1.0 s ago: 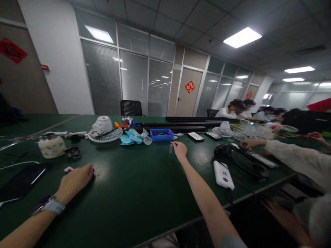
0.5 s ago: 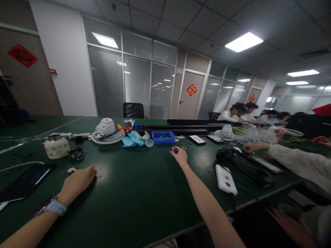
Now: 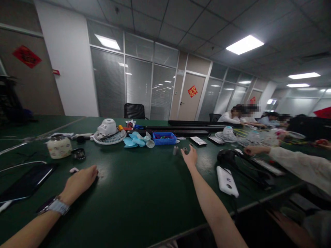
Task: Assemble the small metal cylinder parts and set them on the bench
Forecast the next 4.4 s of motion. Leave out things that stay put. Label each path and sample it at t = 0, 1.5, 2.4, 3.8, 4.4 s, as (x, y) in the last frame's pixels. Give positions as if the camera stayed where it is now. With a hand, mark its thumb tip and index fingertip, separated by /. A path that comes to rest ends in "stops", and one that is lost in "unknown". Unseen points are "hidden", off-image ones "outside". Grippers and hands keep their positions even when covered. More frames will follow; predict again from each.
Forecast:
small metal cylinder: (185, 150) (134, 173) (142, 170) (182, 154) (182, 154)
tiny metal screw: hidden hidden hidden (129, 176) (183, 150)
left hand: (96, 171)/(94, 176) (132, 168)/(134, 167) (123, 177)/(121, 167) (108, 167)/(112, 174) (112, 166)/(113, 173)
right hand: (182, 149)/(188, 145) (126, 179)/(135, 171) (137, 177)/(143, 167) (132, 171)/(133, 170) (184, 149)/(183, 149)

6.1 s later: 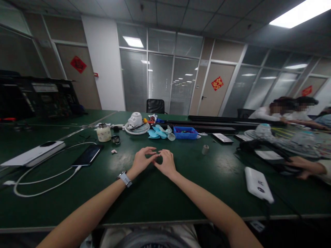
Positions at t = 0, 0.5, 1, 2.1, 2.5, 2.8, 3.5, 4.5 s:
small metal cylinder: (159, 159) (156, 158) (175, 150) (197, 145) stops
small metal cylinder: (205, 149) (205, 149) (205, 149) (205, 149) (204, 148) (203, 147) (200, 145) (159, 161)
tiny metal screw: (157, 153) hidden hidden (146, 159) (193, 139) (198, 140) hidden (198, 141)
tiny metal screw: (206, 145) (206, 145) (206, 145) (206, 145) hidden hidden hidden (157, 156)
left hand: (157, 155)/(155, 150) (150, 159)/(148, 153) (150, 161)/(149, 150) (142, 150)/(142, 152) (144, 151)/(143, 152) (144, 151)/(143, 152) (144, 152)/(143, 153) (156, 158)/(156, 151)
right hand: (154, 161)/(157, 157) (153, 162)/(158, 158) (172, 154)/(175, 147) (147, 161)/(148, 158) (192, 140)/(192, 139) (200, 140)/(199, 140) (198, 144)/(202, 139) (152, 165)/(156, 158)

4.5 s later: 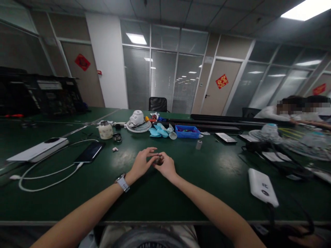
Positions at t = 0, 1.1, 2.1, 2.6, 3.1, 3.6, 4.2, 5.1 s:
small metal cylinder: (199, 145) (199, 145) (199, 145) (199, 145) (199, 145) (199, 145) (198, 146) (159, 161)
small metal cylinder: (159, 160) (162, 159) (210, 151) stops
tiny metal screw: (200, 141) (200, 141) (200, 141) (200, 141) (200, 141) (200, 141) (182, 147) (156, 157)
tiny metal screw: (158, 155) hidden (146, 159) (163, 155) (211, 146) hidden hidden (212, 147)
left hand: (156, 157)/(157, 150) (149, 159)/(148, 151) (137, 150)/(140, 153) (138, 152)/(140, 158) (139, 153)/(138, 159) (139, 153)/(138, 159) (141, 154)/(139, 161) (156, 153)/(154, 146)
right hand: (153, 164)/(157, 157) (157, 164)/(162, 158) (163, 157)/(164, 152) (165, 155)/(165, 154) (214, 146)/(213, 146) (204, 144)/(210, 140) (194, 145)/(198, 146) (152, 164)/(157, 159)

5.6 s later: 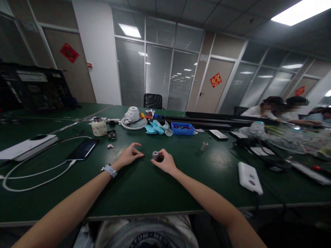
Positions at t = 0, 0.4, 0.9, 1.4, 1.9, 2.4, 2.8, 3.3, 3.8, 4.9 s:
small metal cylinder: (157, 156) (164, 153) (197, 141) stops
small metal cylinder: (204, 146) (204, 146) (204, 146) (204, 146) (204, 146) hidden hidden hidden (205, 145) (155, 157)
tiny metal screw: hidden hidden hidden hidden (141, 155) (197, 136) stops
tiny metal screw: (206, 142) (206, 142) (206, 142) (206, 142) (206, 142) hidden hidden hidden hidden (154, 153)
left hand: (143, 155)/(141, 146) (144, 153)/(143, 147) (143, 149)/(142, 148) (137, 146)/(138, 146) (138, 147)/(139, 146) (139, 147)/(139, 147) (139, 147)/(139, 147) (139, 148)/(140, 147) (140, 150)/(141, 148) (153, 153)/(153, 145)
right hand: (152, 161)/(157, 155) (160, 157)/(164, 151) (194, 144)/(202, 139) (141, 160)/(141, 150) (145, 156)/(142, 155) (200, 138)/(199, 135) (198, 138)/(197, 135) (196, 139)/(197, 137) (200, 146)/(203, 143) (146, 162)/(152, 158)

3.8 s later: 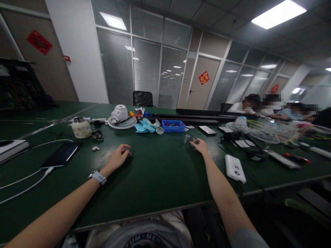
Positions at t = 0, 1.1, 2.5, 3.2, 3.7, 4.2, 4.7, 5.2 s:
small metal cylinder: (195, 141) (145, 157) (195, 142) stops
tiny metal screw: hidden (144, 152) hidden (131, 157) (192, 135) (195, 138) hidden hidden
left hand: (130, 151)/(131, 148) (143, 153)/(143, 145) (134, 151)/(135, 148) (124, 149)/(128, 151) (126, 149)/(129, 152) stops
right hand: (191, 142)/(194, 140) (136, 163)/(143, 158) (191, 144)/(194, 142) (131, 159)/(134, 155) (193, 135)/(192, 135) (196, 137)/(196, 137) (188, 136)/(193, 135) (183, 139)/(188, 140)

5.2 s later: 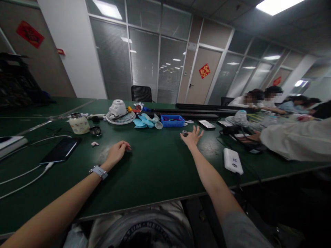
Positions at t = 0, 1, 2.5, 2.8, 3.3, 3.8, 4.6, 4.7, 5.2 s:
small metal cylinder: (185, 134) (142, 154) (184, 134) stops
tiny metal screw: hidden (141, 149) (135, 153) (154, 143) (179, 129) (185, 130) stops
left hand: (126, 145)/(129, 147) (140, 150)/(140, 142) (129, 141)/(128, 142) (124, 141)/(123, 141) (126, 142)/(124, 141) stops
right hand: (182, 133)/(187, 134) (134, 158)/(139, 152) (179, 133)/(189, 126) (136, 151)/(139, 147) (179, 129)/(178, 129) (186, 129)/(186, 129) stops

